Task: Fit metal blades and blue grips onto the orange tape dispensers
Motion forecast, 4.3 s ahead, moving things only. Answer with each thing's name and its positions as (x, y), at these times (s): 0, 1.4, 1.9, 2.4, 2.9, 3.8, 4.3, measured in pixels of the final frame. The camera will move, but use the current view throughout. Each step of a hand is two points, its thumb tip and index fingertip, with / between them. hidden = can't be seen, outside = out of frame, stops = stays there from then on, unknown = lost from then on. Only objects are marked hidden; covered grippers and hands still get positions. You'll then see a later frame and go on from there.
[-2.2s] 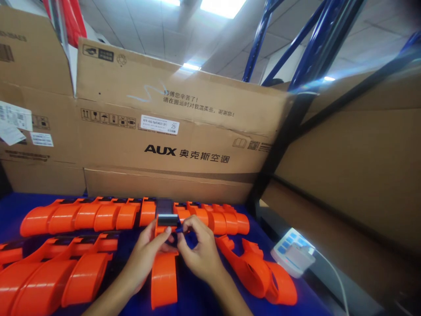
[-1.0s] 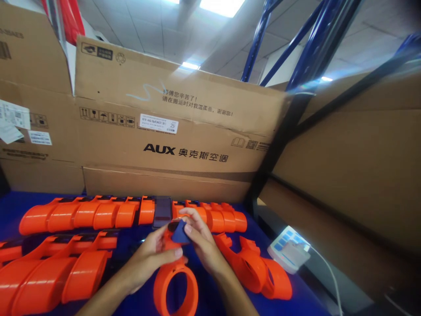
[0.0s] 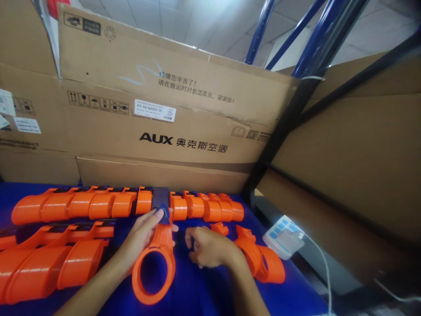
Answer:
orange tape dispenser: (156, 262) (159, 258) (171, 245) (173, 246) (167, 233) (153, 218) (175, 253)
blue plastic grip: (164, 216) (158, 211) (160, 213) (160, 214) (175, 215) (169, 221) (172, 215)
blue plastic grip: hidden (183, 216) (180, 215) (179, 216) (185, 222) (180, 228) hidden
left hand: (164, 210)/(171, 209) (156, 207)/(164, 206) (161, 212)/(159, 202) (161, 213)/(158, 200) (161, 223)/(153, 196) (163, 215)/(156, 203) (161, 219)/(162, 201)
right hand: (198, 256)/(191, 249) (189, 207)/(176, 196) (176, 221)/(175, 201) (175, 222)/(174, 203) (172, 228)/(175, 199) (165, 237)/(171, 207) (182, 213)/(170, 227)

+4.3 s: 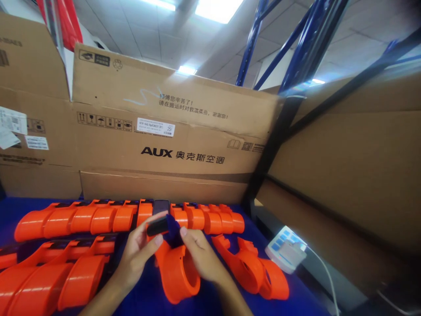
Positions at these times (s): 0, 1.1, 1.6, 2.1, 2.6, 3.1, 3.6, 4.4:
orange tape dispenser: (176, 265) (233, 272) (216, 273) (211, 267) stops
orange tape dispenser: (243, 266) (243, 266) (243, 266) (241, 268) (201, 239) (128, 232) (131, 238) hidden
left hand: (162, 232)/(163, 213) (156, 217)/(164, 216) (159, 220)/(165, 217) (161, 222)/(166, 220) (162, 223)/(169, 216) (126, 202)/(136, 211) (135, 201)/(141, 220) unknown
right hand: (182, 226)/(171, 240) (229, 270)/(236, 249) (226, 267)/(228, 248) (242, 257)/(239, 251) (206, 233)/(208, 225) (156, 226)/(155, 229) (154, 250)/(156, 245) (161, 237)/(159, 239)

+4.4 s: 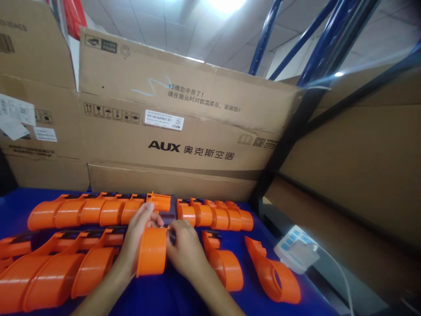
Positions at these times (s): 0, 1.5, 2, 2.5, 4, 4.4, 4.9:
orange tape dispenser: hidden hidden (167, 259) (157, 249) (170, 263) (161, 260) (161, 260)
metal blade: hidden (184, 207) (175, 206) (165, 198) (176, 211) stops
right hand: (169, 233)/(166, 234) (192, 204)/(185, 208) (187, 211)/(176, 202) (180, 241)/(181, 232) (183, 219)/(179, 204) (208, 214)/(200, 203) (204, 253)/(195, 239)

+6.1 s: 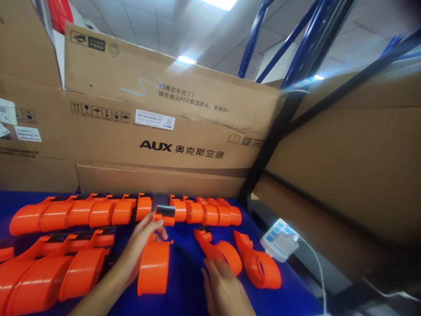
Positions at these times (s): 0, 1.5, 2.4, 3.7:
blue plastic grip: hidden (180, 209) (175, 218) (172, 215)
left hand: (162, 220)/(160, 224) (164, 216)/(164, 219) stops
right hand: (208, 268)/(200, 264) (184, 208)/(181, 204) (177, 219)/(178, 222) (178, 220)/(179, 221)

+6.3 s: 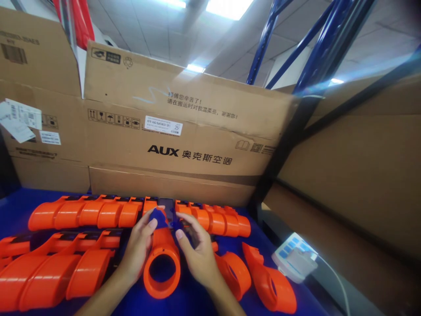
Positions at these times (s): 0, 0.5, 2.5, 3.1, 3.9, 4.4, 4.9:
orange tape dispenser: (162, 262) (173, 256) (178, 262) (194, 232) (247, 251) (252, 273) (252, 273)
blue plastic grip: (158, 219) (164, 221) (174, 226) hidden hidden hidden hidden
left hand: (159, 218)/(160, 207) (162, 223)/(160, 205) (164, 222)/(165, 212) (153, 211)/(163, 215) (163, 220)/(168, 218) (165, 221)/(170, 221) (165, 220)/(171, 221)
right hand: (178, 229)/(177, 212) (178, 230)/(176, 214) (191, 222)/(178, 228) (207, 233)/(209, 214) (250, 240)/(256, 238) (239, 236)/(242, 229) unknown

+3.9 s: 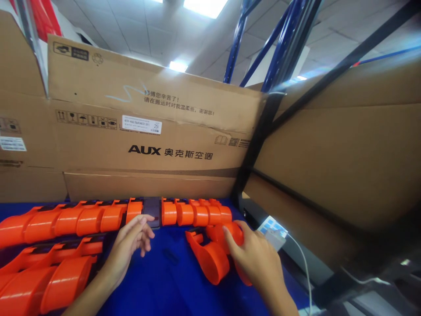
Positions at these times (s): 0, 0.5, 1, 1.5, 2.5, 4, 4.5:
orange tape dispenser: (227, 236) (231, 255) stops
orange tape dispenser: (201, 213) (201, 213) (195, 206) (186, 197) (115, 228) hidden (126, 231)
left hand: (146, 218)/(152, 216) (148, 219)/(155, 219) (148, 218)/(155, 218) (147, 216)/(153, 211) (113, 207)/(127, 205) unknown
right hand: (229, 226)/(235, 223) (220, 224)/(223, 218) unknown

